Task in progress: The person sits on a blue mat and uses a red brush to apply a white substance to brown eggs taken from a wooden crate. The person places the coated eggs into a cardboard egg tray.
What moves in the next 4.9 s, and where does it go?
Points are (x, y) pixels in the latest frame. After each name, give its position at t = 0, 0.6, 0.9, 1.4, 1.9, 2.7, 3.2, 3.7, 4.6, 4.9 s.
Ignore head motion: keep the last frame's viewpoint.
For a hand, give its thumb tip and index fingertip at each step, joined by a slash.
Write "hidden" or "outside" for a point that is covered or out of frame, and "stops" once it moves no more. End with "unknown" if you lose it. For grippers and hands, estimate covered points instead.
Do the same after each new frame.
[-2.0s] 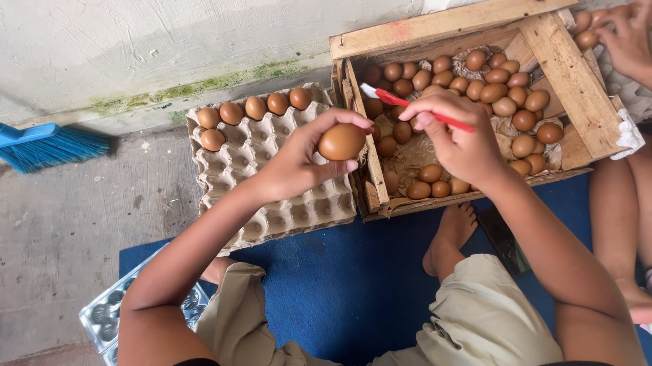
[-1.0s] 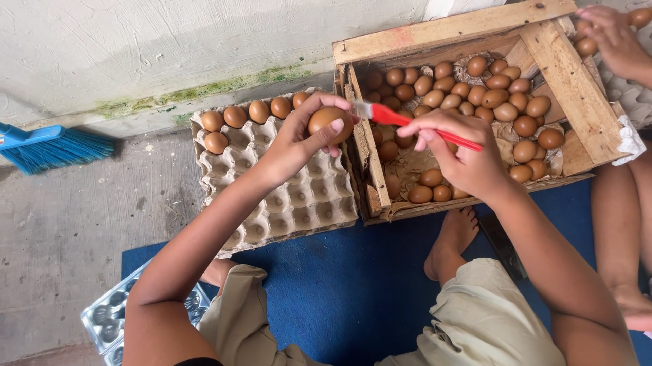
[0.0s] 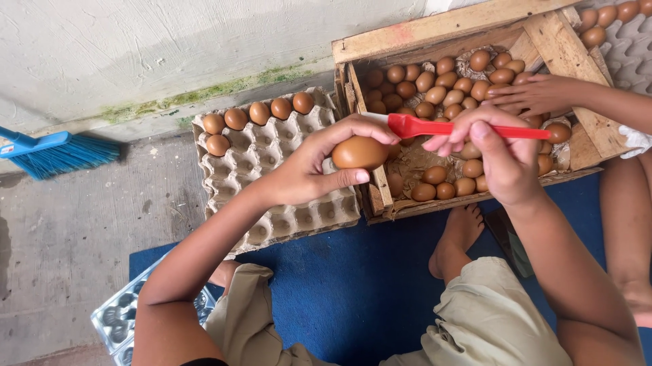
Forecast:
brown egg: (360, 154) (351, 131) (342, 126) (343, 127) (346, 132) (336, 127) (332, 133) (326, 155) (328, 155) (322, 154)
red brush with white bristles: (453, 128) (451, 130) (435, 132) (438, 138) (441, 123) (439, 152) (406, 150) (396, 175) (396, 178) (391, 169)
left hand: (372, 175)/(389, 140) (364, 148)/(370, 100) (360, 144)/(366, 102) (359, 147)/(367, 101) (364, 155)/(369, 105) (347, 149)/(358, 106) (350, 147)/(341, 107) (341, 166)/(332, 130) (338, 167)/(334, 131) (334, 166)/(328, 128)
right hand: (473, 125)/(452, 140) (470, 128)/(448, 144) (442, 131)/(424, 141) (454, 141)/(431, 150) (447, 127)/(429, 130) (463, 153)/(435, 165) (427, 154)/(403, 146) (407, 178)/(389, 176) (404, 180)/(384, 179) (398, 173)/(381, 171)

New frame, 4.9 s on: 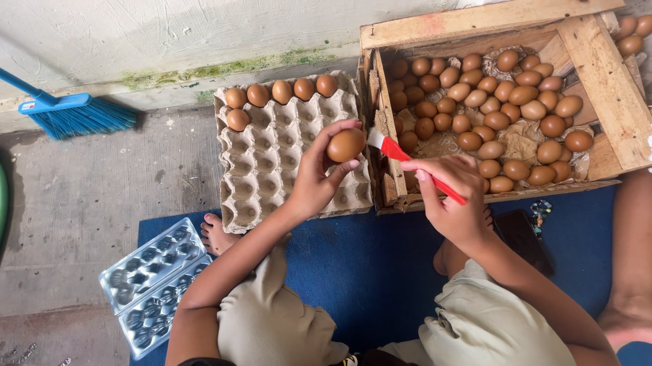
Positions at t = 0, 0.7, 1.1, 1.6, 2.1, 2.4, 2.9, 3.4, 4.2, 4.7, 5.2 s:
brown egg: (345, 145) (349, 149) (345, 149) (344, 151) (346, 151) (343, 149) (350, 158) (356, 168) (362, 179) (353, 170) (348, 170)
red brush with white bristles: (417, 168) (410, 188) (419, 182) (410, 187) (399, 198) (420, 167) (425, 172) (420, 185) (433, 177) (426, 181) (419, 185)
left hand: (357, 159)/(355, 120) (358, 164)/(359, 123) (359, 162)/(356, 124) (358, 164)/(357, 130) (354, 166)/(356, 131) (357, 161)/(354, 128) (363, 167)/(364, 136) (368, 177)/(377, 154) (376, 186)/(384, 164) (358, 172)/(373, 155) (355, 177)/(369, 153)
right hand: (424, 172)/(406, 169) (421, 189)/(400, 183) (430, 186)/(407, 183) (423, 193)/(400, 187) (411, 204)/(389, 198) (428, 177)/(409, 171) (432, 183)/(413, 179) (432, 184)/(416, 192) (442, 175)/(423, 182) (441, 180)/(416, 185) (437, 185)/(416, 186)

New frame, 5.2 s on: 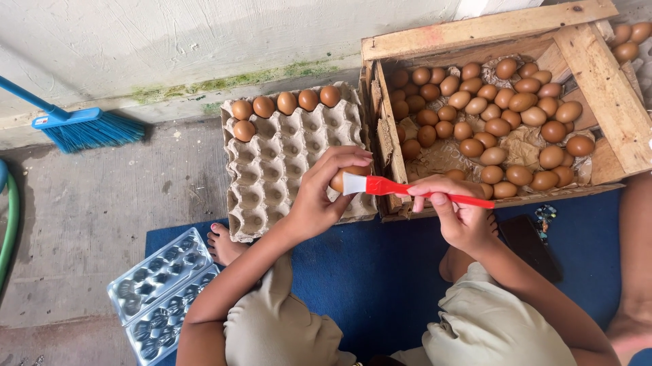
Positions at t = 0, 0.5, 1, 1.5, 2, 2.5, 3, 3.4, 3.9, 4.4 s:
red brush with white bristles: (416, 191) (429, 200) (422, 182) (430, 179) (434, 179) (435, 178) (436, 182) (442, 179) (438, 180) (431, 189)
left hand: (354, 184)/(367, 161) (355, 184)/(364, 161) (362, 188)/(367, 158) (362, 186)/(366, 152) (365, 188)/(370, 155) stops
right hand: (433, 191)/(413, 191) (445, 199)/(416, 197) (437, 182)/(413, 181) (442, 181)/(415, 180) (441, 179)/(420, 179) (446, 177)/(421, 179) (447, 180)/(423, 185) (453, 178)/(430, 186) (448, 179)/(427, 185) (447, 191)/(423, 199)

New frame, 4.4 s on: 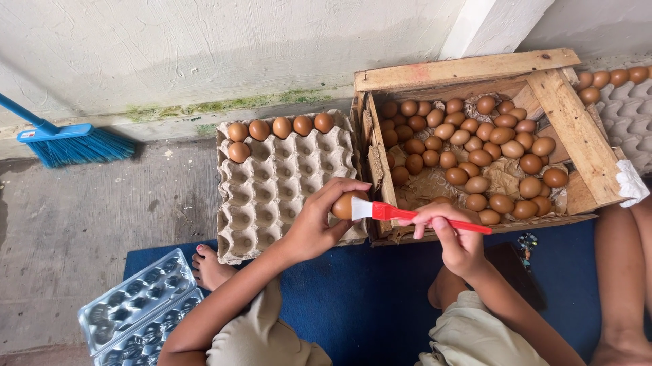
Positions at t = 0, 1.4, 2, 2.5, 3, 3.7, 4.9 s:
right hand: (435, 219)/(412, 226) (434, 215)/(412, 226) (427, 218)/(406, 227) (427, 214)/(407, 221) (431, 211)/(413, 218) (434, 216)/(414, 224) (422, 210)/(405, 217)

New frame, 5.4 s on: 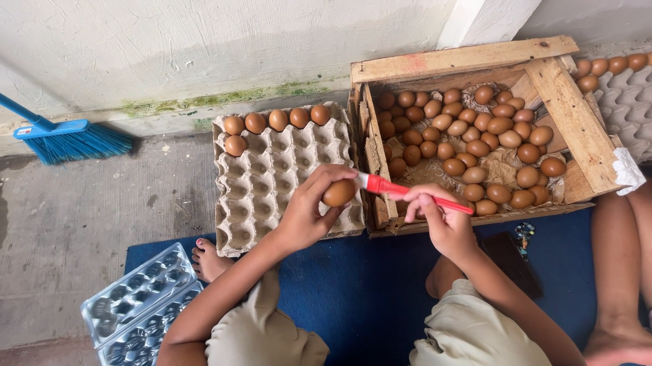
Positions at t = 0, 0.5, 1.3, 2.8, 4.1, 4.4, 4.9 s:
brown egg: (339, 191) (338, 192) (336, 189) (328, 181) (340, 189) (337, 191) (326, 177)
red brush with white bristles: (413, 194) (412, 191) (412, 213) (400, 202) (399, 209) (410, 191) (404, 188)
left hand: (346, 201)/(354, 176) (346, 200)/(354, 176) (340, 201)/(353, 171) (340, 196)/(338, 161) (350, 204)/(347, 167) (348, 200)/(346, 169) (340, 189)/(325, 155)
right hand: (416, 197)/(400, 202) (417, 194)/(400, 198) (422, 215)/(401, 223) (417, 204)/(394, 209) (412, 209)/(395, 214) (422, 195)/(407, 201) (415, 191)/(400, 192)

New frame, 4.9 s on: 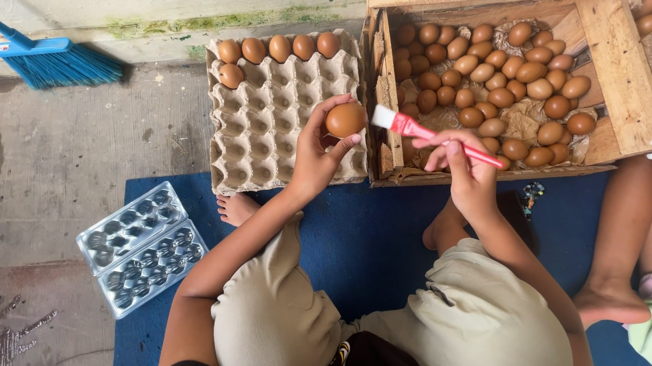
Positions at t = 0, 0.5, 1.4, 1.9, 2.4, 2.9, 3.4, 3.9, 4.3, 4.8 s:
brown egg: (345, 120) (356, 129) (351, 127) (354, 128) (353, 128) (355, 133) (353, 130) stops
red brush with white bristles: (436, 138) (433, 145) (437, 138) (432, 141) (433, 143) (435, 146) (434, 144) (421, 149) (417, 166) (421, 161)
left hand: (361, 135)/(346, 94) (367, 143)/(360, 102) (361, 140)/(360, 104) (366, 144)/(363, 105) (365, 143)/(360, 99) (363, 145)/(364, 108) (365, 145)/(362, 102) stops
right hand: (450, 142)/(430, 143) (443, 146)/(425, 147) (446, 143)/(428, 143) (440, 148)/(421, 149) (442, 149)/(423, 149) (447, 150)/(423, 145) (442, 148)/(421, 136) (433, 153)/(411, 138) (432, 166)/(405, 154) (436, 163)/(410, 157)

